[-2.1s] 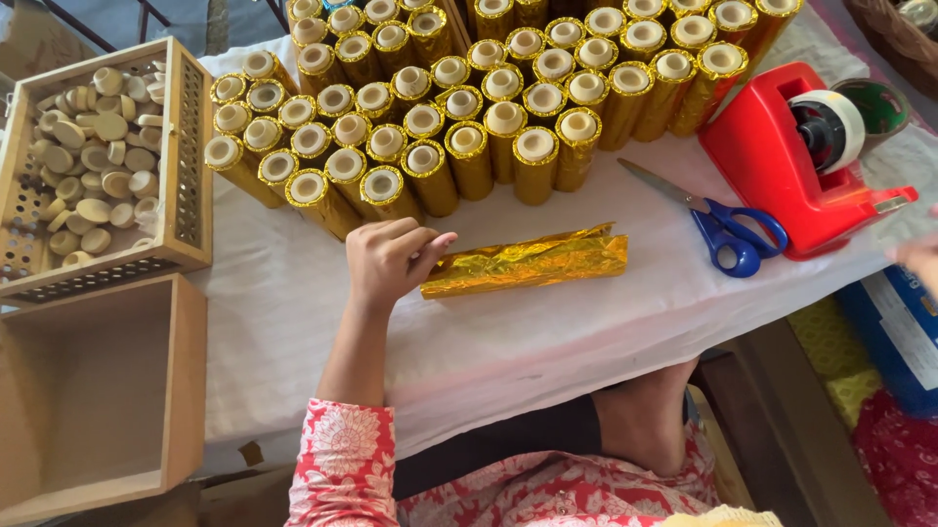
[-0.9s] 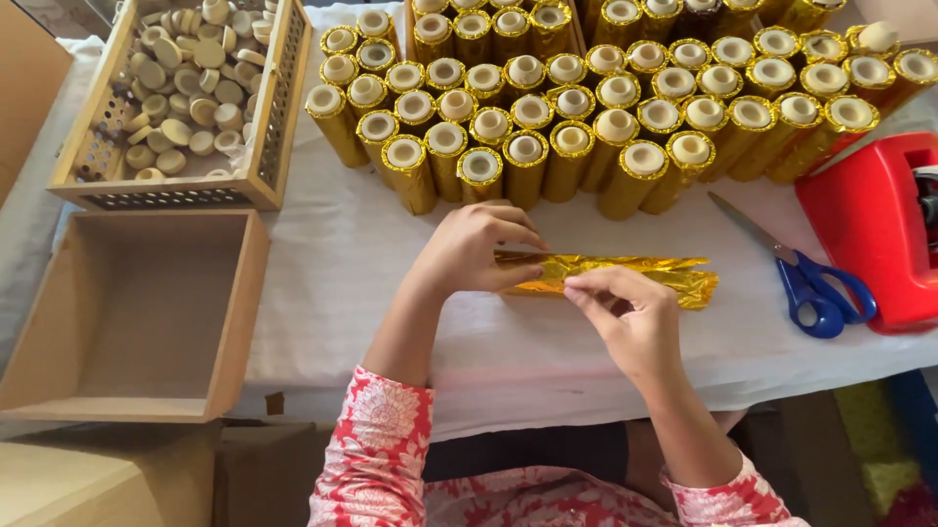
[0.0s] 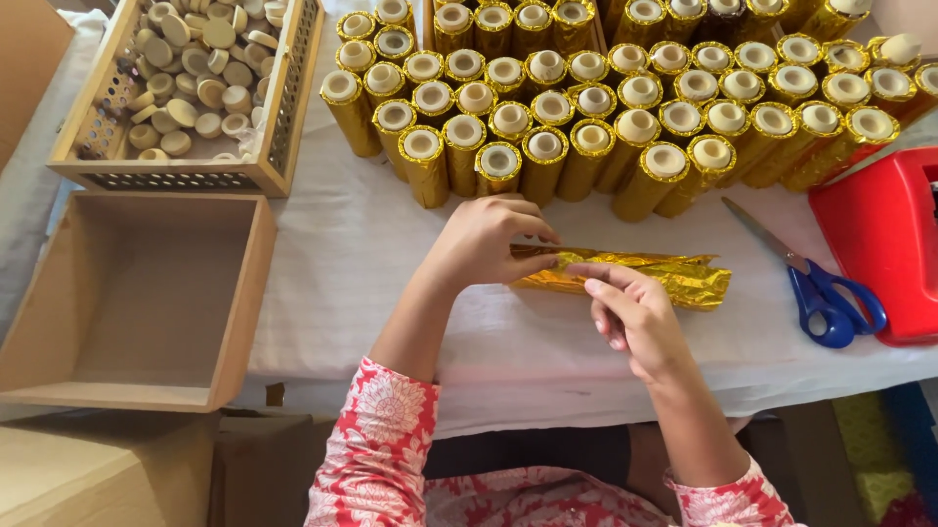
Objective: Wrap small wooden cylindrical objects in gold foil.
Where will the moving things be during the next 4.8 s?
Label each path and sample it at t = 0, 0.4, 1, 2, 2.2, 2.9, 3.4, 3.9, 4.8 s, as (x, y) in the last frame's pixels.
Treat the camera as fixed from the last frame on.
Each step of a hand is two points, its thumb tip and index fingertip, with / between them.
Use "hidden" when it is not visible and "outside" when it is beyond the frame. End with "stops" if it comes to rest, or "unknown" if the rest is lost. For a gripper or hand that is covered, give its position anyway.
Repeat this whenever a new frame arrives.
gold foil-wrapped tube: (616, 271) (620, 272) (624, 275) (649, 280) (633, 218) (594, 239) (589, 250) (588, 255) (638, 233)
left hand: (554, 262)/(552, 244) (556, 261)/(553, 246) (557, 260)/(553, 246) (566, 301)/(606, 228) (582, 291)/(591, 209) (563, 269)/(571, 201) (582, 258)/(582, 232) (564, 243)/(577, 213) (580, 298)/(583, 241)
right hand: (594, 283)/(570, 274) (581, 287)/(571, 260) (563, 311)/(576, 255) (776, 276)/(770, 289) (773, 276)/(767, 289) (702, 275)/(697, 278) (600, 275)/(610, 246) (611, 265)/(623, 234) (812, 311)/(829, 296)

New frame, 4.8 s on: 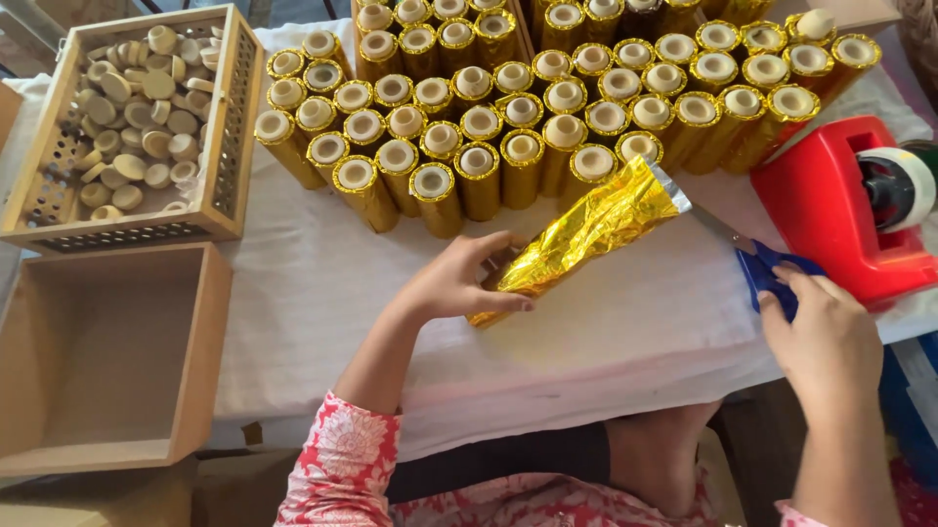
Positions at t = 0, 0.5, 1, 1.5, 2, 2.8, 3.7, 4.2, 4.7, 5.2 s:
gold foil-wrapped tube: (579, 239) (591, 271) (589, 277) (589, 280) (596, 311) (585, 307) (594, 307) (588, 311) (582, 314) (579, 313)
blue-handled scissors: (750, 252) (748, 258) (764, 356) (700, 404) (650, 374) (646, 360) (651, 360) (651, 353) (649, 350) (653, 344)
gold foil scrap: hidden hidden hidden hidden hidden (662, 284) (680, 293) (673, 294) (664, 283) (672, 280)
left hand: (529, 308)/(530, 251) (526, 317)/(538, 255) (520, 323)/(545, 269) (522, 321)/(547, 268) (519, 342)/(555, 296) (521, 340)/(552, 293) (522, 340)/(556, 295) stops
right hand: (765, 294)/(781, 277) (761, 312)/(799, 287) (781, 400)/(774, 402) (757, 442)/(675, 434) (680, 415)/(627, 413) (656, 396)/(654, 423) (668, 394)/(640, 413) (659, 391)/(655, 413) (650, 395)/(652, 415) (657, 384)/(644, 405)

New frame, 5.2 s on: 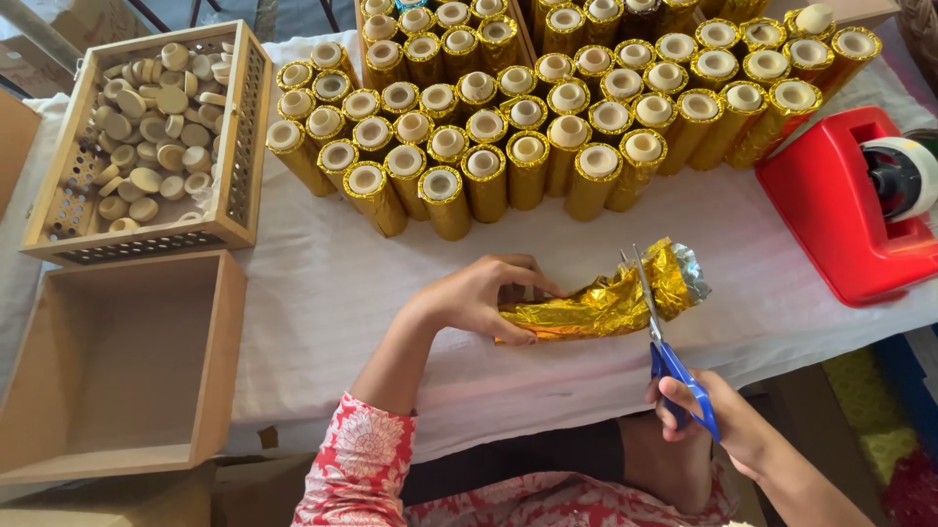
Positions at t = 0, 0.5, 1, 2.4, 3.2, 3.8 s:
blue-handled scissors: (658, 341) (656, 336) (649, 341) (793, 281) (752, 261) (780, 249)
gold foil scrap: (676, 277) (670, 276) (672, 272) (668, 194) (673, 166) (649, 162)
left hand: (526, 342)/(564, 297) (530, 353)/(563, 292) (660, 273)/(687, 196) (615, 207)/(631, 199) (626, 210)/(636, 200) (630, 216)/(642, 205)
right hand: (663, 381)/(651, 403) (654, 379)/(667, 402) (649, 372)/(662, 405) (793, 329)/(838, 295) (738, 326)/(809, 295) (773, 301)/(811, 285)

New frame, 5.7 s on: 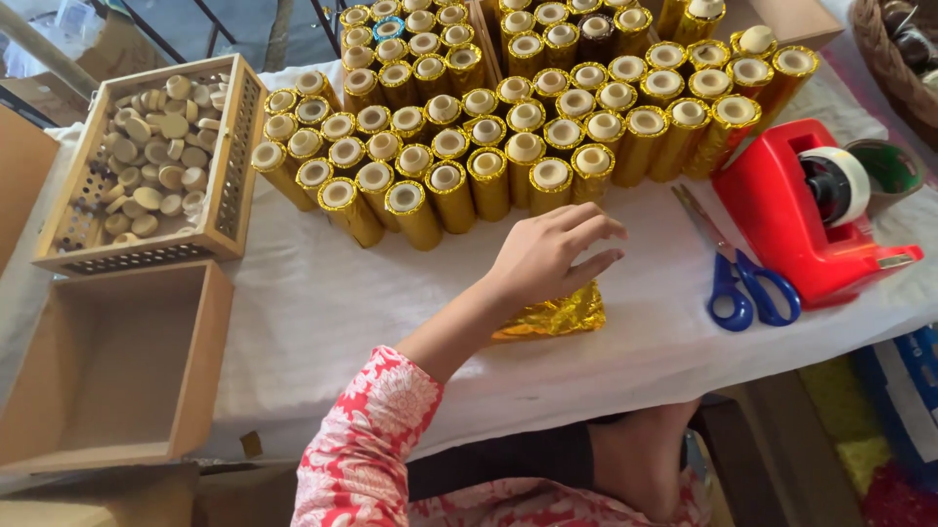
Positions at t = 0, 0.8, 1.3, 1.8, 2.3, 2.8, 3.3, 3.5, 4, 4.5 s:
gold foil-wrapped tube: (550, 316) (534, 322) (485, 270) (481, 267) (484, 272) (482, 266) (486, 271) (485, 275) (482, 286) (477, 289)
left hand: (619, 259)/(619, 238) (501, 364)/(529, 275) (492, 321)/(494, 258) (490, 319)/(490, 258) (441, 297)/(445, 193) (460, 289)/(449, 210) (477, 285)/(473, 248) (473, 287)/(472, 258) (468, 286)/(467, 267) (461, 302)/(467, 274)

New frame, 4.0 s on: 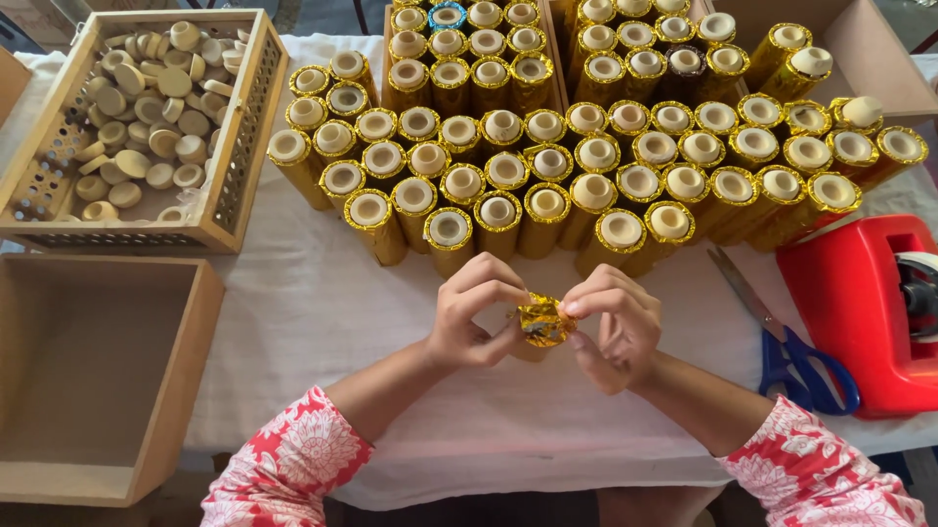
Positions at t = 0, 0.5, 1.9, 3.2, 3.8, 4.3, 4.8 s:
gold foil-wrapped tube: (539, 325) (535, 327) (534, 321) (537, 322) (545, 301) (532, 298) (533, 298)
left hand: (519, 319)/(526, 300) (517, 341)/(524, 309) (547, 376)/(572, 278) (538, 372)/(541, 331) (529, 357)/(556, 287) (531, 346)/(549, 291) (527, 341)/(551, 289)
right hand: (570, 330)/(571, 311) (564, 340)/(555, 322) (549, 343)/(551, 318) (548, 347)/(553, 325) (529, 321)/(545, 307) (537, 327)/(552, 307) (524, 335)/(543, 303)

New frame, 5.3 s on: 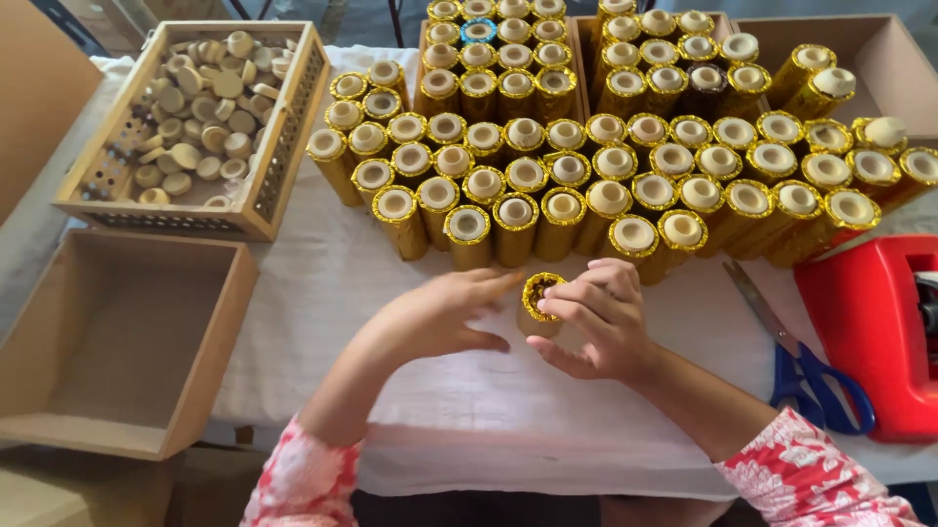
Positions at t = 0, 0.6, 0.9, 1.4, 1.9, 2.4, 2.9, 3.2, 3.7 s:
left hand: (503, 347)/(527, 274) (244, 154)/(191, 134) (234, 134)/(165, 115) (233, 126)/(198, 128) (260, 133)/(256, 152) (242, 113)/(227, 129) (379, 158)/(383, 163) (566, 275)/(556, 252) (557, 360)/(559, 242)
right hand: (526, 335)/(545, 307) (533, 321)/(549, 305) (530, 320)/(547, 303) (531, 318)/(547, 300) (529, 321)/(546, 301) (530, 319)/(545, 300) (529, 317)/(549, 304) (531, 322)/(569, 275) (561, 324)/(562, 284)

